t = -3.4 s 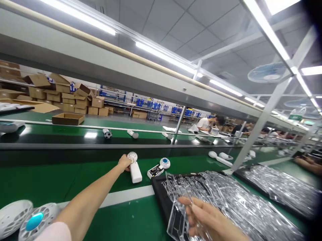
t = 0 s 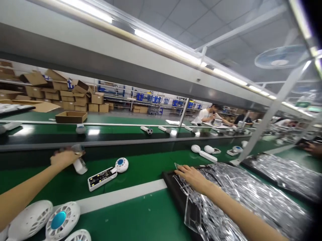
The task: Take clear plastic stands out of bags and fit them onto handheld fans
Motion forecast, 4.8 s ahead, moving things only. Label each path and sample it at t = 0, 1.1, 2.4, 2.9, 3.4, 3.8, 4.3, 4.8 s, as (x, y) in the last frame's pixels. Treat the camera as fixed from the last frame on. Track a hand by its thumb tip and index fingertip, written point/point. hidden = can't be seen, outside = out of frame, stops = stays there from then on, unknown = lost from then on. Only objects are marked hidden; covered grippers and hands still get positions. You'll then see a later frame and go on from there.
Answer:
white handheld fan: (108, 174) (119, 181) (130, 181) (10, 189) stops
white handheld fan: (78, 236) (78, 236) (78, 236) (78, 236) outside outside (126, 233) (125, 215)
clear plastic stand: (180, 170) (122, 189) (141, 185) (109, 186) (65, 188) stops
clear plastic stand: hidden hidden hidden hidden (203, 191) outside outside outside
left hand: (91, 151)/(82, 149) (123, 153)/(120, 149) (139, 170)/(135, 166) (107, 170)/(104, 164) outside outside (121, 202)/(123, 193) (123, 179)/(123, 171)
right hand: (192, 177)/(176, 173) (123, 183)/(132, 164) (156, 170)/(145, 181) (197, 187)/(203, 182) (205, 180)/(197, 178) outside outside/(134, 219) (130, 237)/(137, 201)

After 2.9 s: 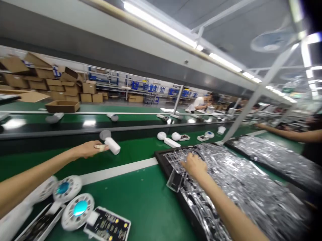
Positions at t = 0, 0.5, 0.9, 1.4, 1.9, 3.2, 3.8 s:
white handheld fan: (97, 220) (91, 239) (95, 229) (114, 204) (111, 190) (91, 146) outside
white handheld fan: (169, 140) (169, 140) (169, 140) (169, 140) (169, 140) (169, 140) (121, 144)
clear plastic stand: (105, 160) (65, 161) (65, 161) (65, 161) (65, 161) hidden hidden
clear plastic stand: hidden (175, 177) (104, 233) (116, 215) (114, 201) (91, 151) outside
left hand: (104, 150)/(101, 146) outside/(83, 215) (76, 238)/(89, 211) (115, 170)/(118, 165) (116, 152)/(116, 148) (101, 137)/(93, 138) (121, 129)/(118, 128)
right hand: (184, 162)/(190, 158) (189, 154)/(183, 153) outside/(113, 209) (126, 204)/(128, 185) (124, 195)/(131, 172) (188, 161)/(190, 158) (174, 152)/(168, 154)

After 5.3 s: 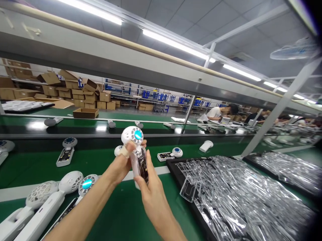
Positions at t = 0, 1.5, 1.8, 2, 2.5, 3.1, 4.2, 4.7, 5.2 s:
white handheld fan: (137, 154) (56, 149) (56, 149) (56, 149) (56, 149) (56, 149) hidden hidden hidden
white handheld fan: (119, 151) (102, 153) (105, 147) (111, 155) (117, 158) (121, 155) hidden (45, 147) (45, 147)
white handheld fan: (170, 155) (170, 155) (170, 155) (170, 155) (170, 155) (170, 155) (170, 155) (89, 158) (109, 146)
clear plastic stand: (141, 165) (55, 154) (55, 154) (55, 154) (55, 154) (55, 154) hidden hidden hidden
clear plastic stand: hidden (192, 162) (160, 165) (128, 159) (114, 166) (124, 166) hidden (43, 152) (43, 152)
clear plastic stand: hidden hidden hidden hidden hidden hidden (180, 187) (176, 183) (168, 175)
left hand: (134, 141)/(140, 138) (102, 147)/(94, 152) (107, 142)/(100, 135) (119, 136)/(114, 137) (125, 142)/(119, 144) (128, 149)/(130, 150) unknown
right hand: (139, 175)/(147, 151) (202, 165)/(197, 164) (175, 165)/(170, 163) (136, 169)/(141, 152) (128, 170)/(132, 157) (135, 176)/(136, 158) (180, 175)/(188, 178) unknown

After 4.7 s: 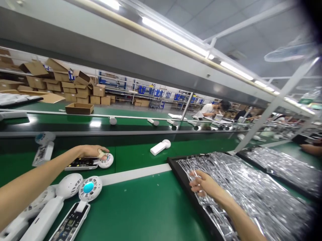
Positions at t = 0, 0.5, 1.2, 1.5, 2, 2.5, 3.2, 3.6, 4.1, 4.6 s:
white handheld fan: (92, 162) (123, 154) (154, 166) (154, 173) (165, 177) (108, 143) (88, 147) stops
white handheld fan: (160, 147) (160, 147) (160, 147) (160, 147) (160, 147) (160, 147) (139, 145) (155, 160) (149, 157) (148, 173)
clear plastic stand: (186, 184) (184, 180) (155, 174) (160, 181) (173, 183) (107, 151) (85, 152) stops
clear plastic stand: hidden hidden hidden hidden hidden (197, 171) (177, 156) (146, 160) (149, 164) (156, 174)
left hand: (106, 160)/(109, 154) (124, 140)/(119, 130) (148, 146)/(141, 145) (149, 159)/(150, 163) (156, 165)/(149, 160) (109, 137)/(100, 136) (139, 130)/(136, 131) (146, 138)/(148, 139) (154, 146)/(152, 148) (161, 172)/(156, 162)

